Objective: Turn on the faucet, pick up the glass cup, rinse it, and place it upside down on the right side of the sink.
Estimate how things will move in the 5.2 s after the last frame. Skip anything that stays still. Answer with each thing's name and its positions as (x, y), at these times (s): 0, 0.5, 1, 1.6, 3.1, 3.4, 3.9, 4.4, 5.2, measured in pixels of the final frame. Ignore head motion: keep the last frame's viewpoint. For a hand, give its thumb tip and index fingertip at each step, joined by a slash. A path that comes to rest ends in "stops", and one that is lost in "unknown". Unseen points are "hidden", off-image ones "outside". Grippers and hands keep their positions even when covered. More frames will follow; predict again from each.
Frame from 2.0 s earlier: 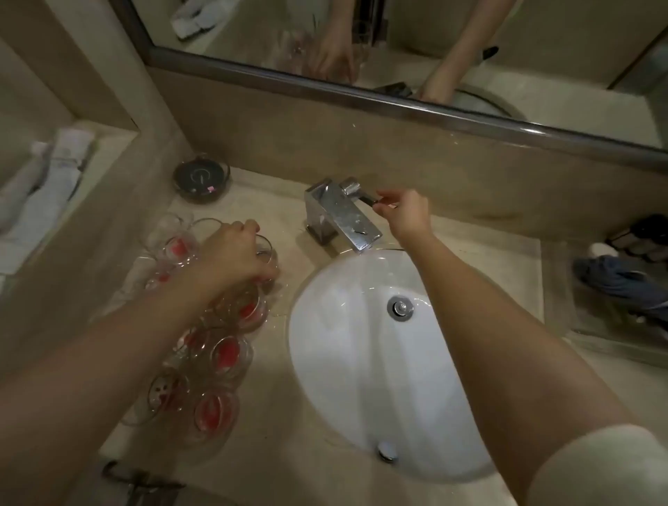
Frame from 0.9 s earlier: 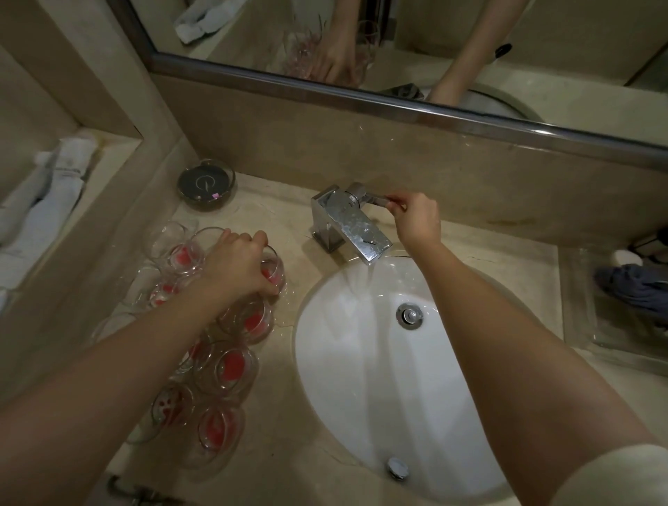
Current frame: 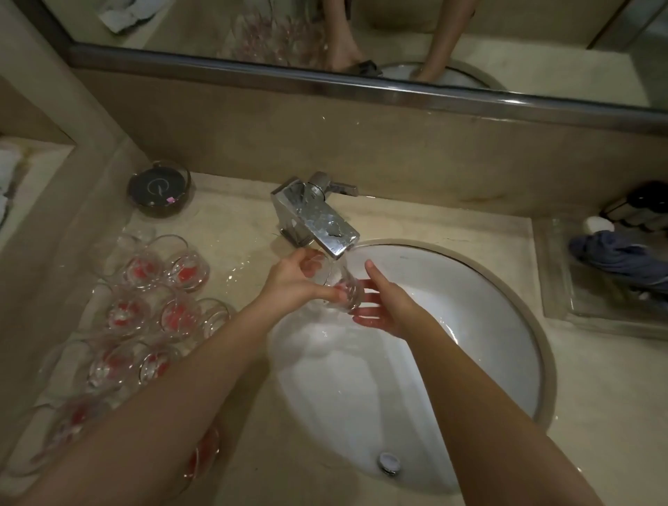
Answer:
clear glass cup: (338, 285) (363, 279) (365, 279) (373, 279) (354, 284) (351, 283) (354, 289) (348, 286) (346, 291)
left hand: (347, 298)/(324, 258) (361, 283)/(339, 251) (361, 284)/(361, 278) (367, 280)/(379, 269) (356, 277)/(361, 271) (353, 281)/(358, 274) (368, 271)/(344, 257) (346, 263)/(335, 254) (344, 269)/(334, 255)
right hand: (364, 263)/(347, 288) (379, 272)/(361, 278) (380, 275)/(365, 278) (382, 265)/(369, 276) (362, 283)/(358, 272) (363, 268)/(353, 283) (366, 272)/(346, 289) (360, 263)/(333, 273) (349, 266)/(328, 276)

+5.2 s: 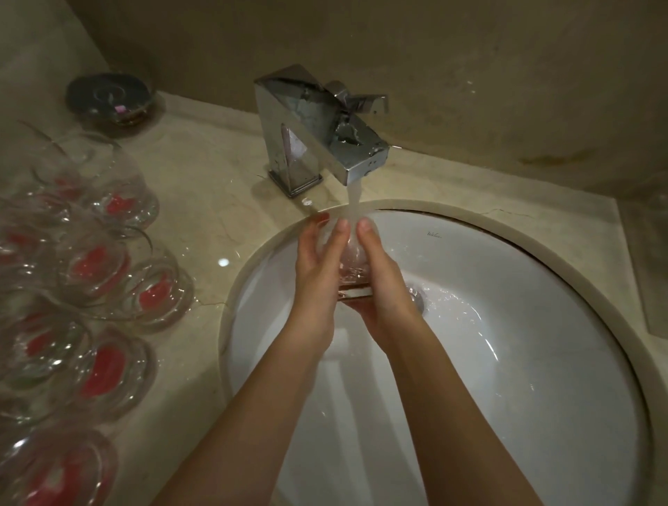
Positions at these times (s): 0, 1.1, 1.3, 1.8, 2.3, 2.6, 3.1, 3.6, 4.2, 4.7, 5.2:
clear glass cup: (352, 261) (352, 264) (353, 268) (358, 278) (354, 271) (353, 262) (362, 266) (402, 312) (430, 316) (644, 323) outside
left hand: (354, 222)/(339, 211) (349, 226)/(354, 228) (352, 227)/(358, 238) (349, 232)/(361, 240) (357, 231)/(344, 228) (356, 226)/(341, 222) (357, 223)/(350, 225) (378, 261)/(405, 288) (419, 270)/(407, 273) (596, 320)/(558, 241) outside
right hand: (361, 224)/(327, 238) (372, 221)/(339, 248) (359, 221)/(339, 251) (367, 229)/(335, 253) (388, 143)/(402, 134) (366, 89)/(389, 82) (358, 119)/(378, 97) (393, 259)/(393, 267) (422, 264)/(408, 286) (602, 300)/(577, 274) outside

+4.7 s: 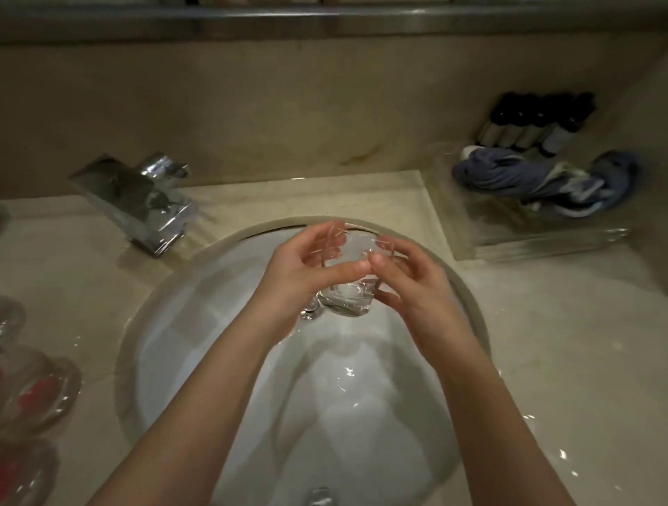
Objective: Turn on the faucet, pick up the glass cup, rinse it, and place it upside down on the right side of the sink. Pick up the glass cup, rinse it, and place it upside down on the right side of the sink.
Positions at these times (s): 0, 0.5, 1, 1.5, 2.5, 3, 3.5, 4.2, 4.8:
clear glass cup: (351, 271) outside outside outside outside hidden hidden hidden hidden
clear glass cup: (33, 389) (33, 389) (33, 389) (33, 389) (33, 389) (33, 389) (31, 375) (147, 321) (202, 309)
left hand: (368, 273)/(347, 225) (626, 305)/(622, 220) outside (646, 292)/(638, 227) (402, 282)/(399, 231) outside outside (143, 371)/(133, 271) (212, 320)/(180, 276)
right hand: (367, 259)/(372, 242) (642, 307)/outside outside (650, 285)/outside (442, 280)/(433, 212) (40, 381)/(19, 309) (46, 400)/outside (107, 351)/(130, 281) (201, 173)/(203, 161)

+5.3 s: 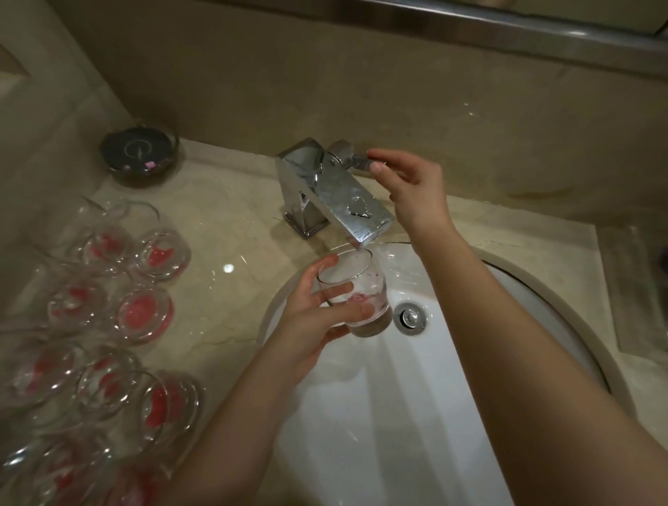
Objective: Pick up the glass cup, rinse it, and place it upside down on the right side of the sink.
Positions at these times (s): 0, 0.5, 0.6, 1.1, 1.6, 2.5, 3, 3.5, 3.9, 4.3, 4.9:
clear glass cup: (356, 292) (362, 282) (365, 281) (388, 277) (378, 287) (377, 272) (377, 276) (378, 279) (381, 269) stops
left hand: (376, 316)/(345, 255) (377, 303)/(346, 251) (377, 302)/(353, 250) (386, 293)/(383, 278) (388, 292)/(398, 291) (379, 263)/(383, 262) (382, 270)/(385, 266) (388, 268)/(392, 268) (390, 269)/(393, 270) (391, 267)/(396, 265) (388, 264)/(392, 260)
right hand: (371, 167)/(368, 151) (397, 178)/(391, 180) (412, 219)/(398, 238) (407, 278)/(386, 279) (409, 262)/(381, 287) (392, 290)/(390, 256) (397, 255)/(372, 271) (387, 259)/(374, 267) (392, 248)/(373, 265) (398, 247)/(378, 276) (401, 243)/(375, 266)

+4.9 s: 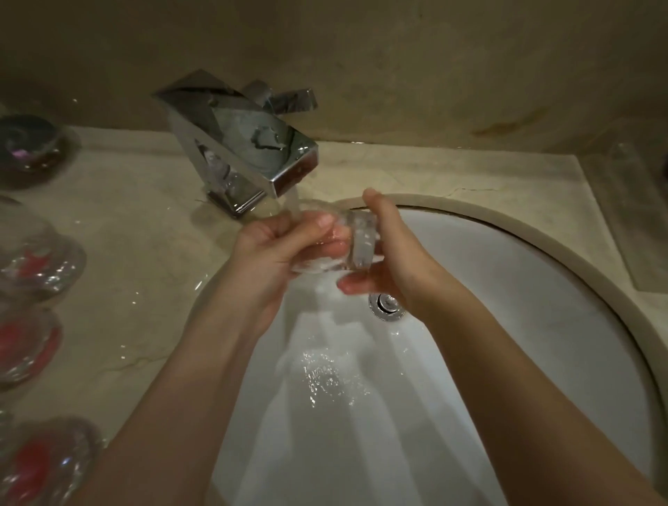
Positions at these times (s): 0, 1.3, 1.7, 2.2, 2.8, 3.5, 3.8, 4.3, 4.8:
clear glass cup: (334, 240) (327, 260) (323, 244) (319, 254) (319, 253) (328, 252) (324, 260) (322, 262) (318, 261)
left hand: (331, 222)/(338, 220) (335, 213)/(298, 213) (319, 213)/(295, 193) (303, 223)/(291, 206) (302, 212)/(294, 204) (297, 210)/(300, 198) (319, 229)/(302, 207) (343, 252)/(298, 209) (336, 253)/(294, 213)
right hand: (350, 199)/(325, 236) (336, 215)/(324, 237) (341, 192)/(307, 221) (320, 194)/(302, 230) (301, 207)/(310, 233) (333, 207)/(293, 235) (334, 218)/(300, 249) (271, 71)/(310, 60) (252, 103)/(296, 85)

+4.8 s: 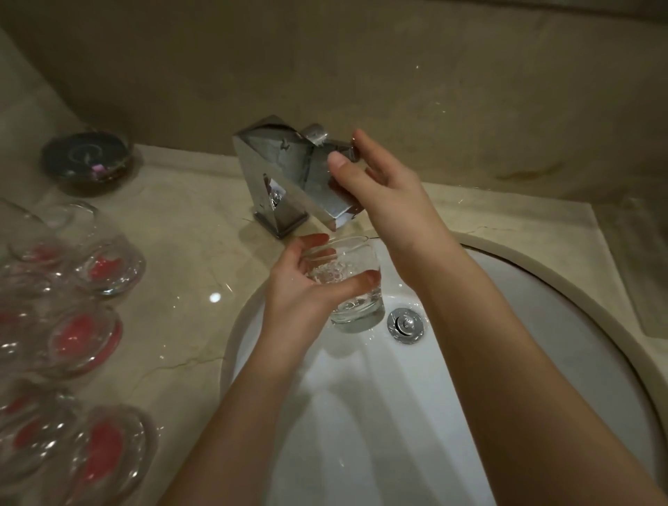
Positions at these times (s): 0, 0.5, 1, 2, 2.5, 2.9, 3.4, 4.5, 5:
clear glass cup: (348, 282) (366, 328) (402, 336) outside outside outside outside hidden hidden
clear glass cup: (99, 454) (99, 454) (99, 454) (99, 454) (99, 454) (99, 454) (99, 454) (103, 444) (239, 345)
left hand: (375, 279)/(335, 239) (375, 284)/(382, 315) (448, 315)/(431, 325) outside outside outside (301, 375)/(319, 272) outside/(74, 362) (165, 421)/(215, 265)
right hand: (321, 151)/(350, 132) (375, 296)/(366, 330) (438, 333)/(419, 322) outside outside outside (482, 382)/(424, 269) outside/(40, 399) (225, 413)/(188, 276)

